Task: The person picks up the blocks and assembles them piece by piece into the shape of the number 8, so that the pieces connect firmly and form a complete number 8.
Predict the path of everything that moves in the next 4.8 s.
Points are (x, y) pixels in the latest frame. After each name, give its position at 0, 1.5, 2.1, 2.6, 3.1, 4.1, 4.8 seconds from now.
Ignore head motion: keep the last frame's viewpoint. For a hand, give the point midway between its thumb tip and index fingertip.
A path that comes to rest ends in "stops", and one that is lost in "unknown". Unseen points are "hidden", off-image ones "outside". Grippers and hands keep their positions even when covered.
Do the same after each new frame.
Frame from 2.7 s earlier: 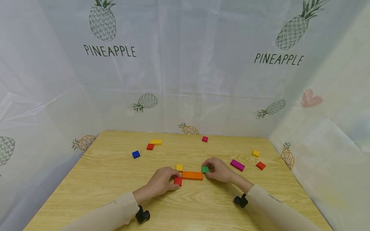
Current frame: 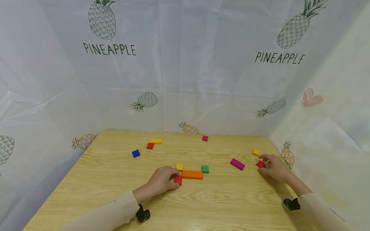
red square block: (261, 164) (253, 163) (229, 172) (216, 180) (209, 183) stops
right hand: (262, 166) (254, 165) (231, 175) (216, 184) (210, 186) stops

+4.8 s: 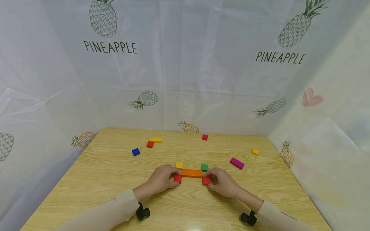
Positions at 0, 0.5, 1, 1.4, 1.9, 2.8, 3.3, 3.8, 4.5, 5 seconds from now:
right hand: (207, 185) (207, 185) (206, 185) (206, 185) (206, 185) (218, 169) (239, 151) (251, 149) (257, 153) (258, 154)

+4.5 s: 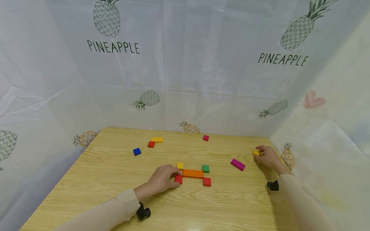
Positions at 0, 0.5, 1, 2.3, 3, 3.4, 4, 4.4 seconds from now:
yellow square block: (256, 152) (256, 153) (252, 151) (215, 191) (207, 194) (206, 194) (205, 191) (205, 191)
right hand: (258, 154) (259, 155) (254, 154) (215, 196) (207, 200) stops

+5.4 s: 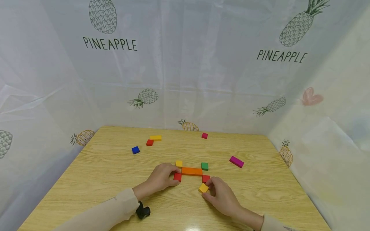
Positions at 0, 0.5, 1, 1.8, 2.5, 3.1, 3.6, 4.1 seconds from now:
left hand: (180, 182) (180, 182) (180, 182) (180, 182) (174, 179) (177, 182) (177, 182) (171, 173)

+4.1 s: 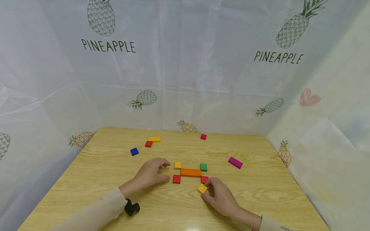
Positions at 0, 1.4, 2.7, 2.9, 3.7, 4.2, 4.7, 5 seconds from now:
blue square block: (134, 151) (134, 152) (145, 158) (150, 164) (170, 186) (177, 189) stops
left hand: (170, 174) (134, 153) (144, 162) (149, 168) (171, 190) (177, 195) stops

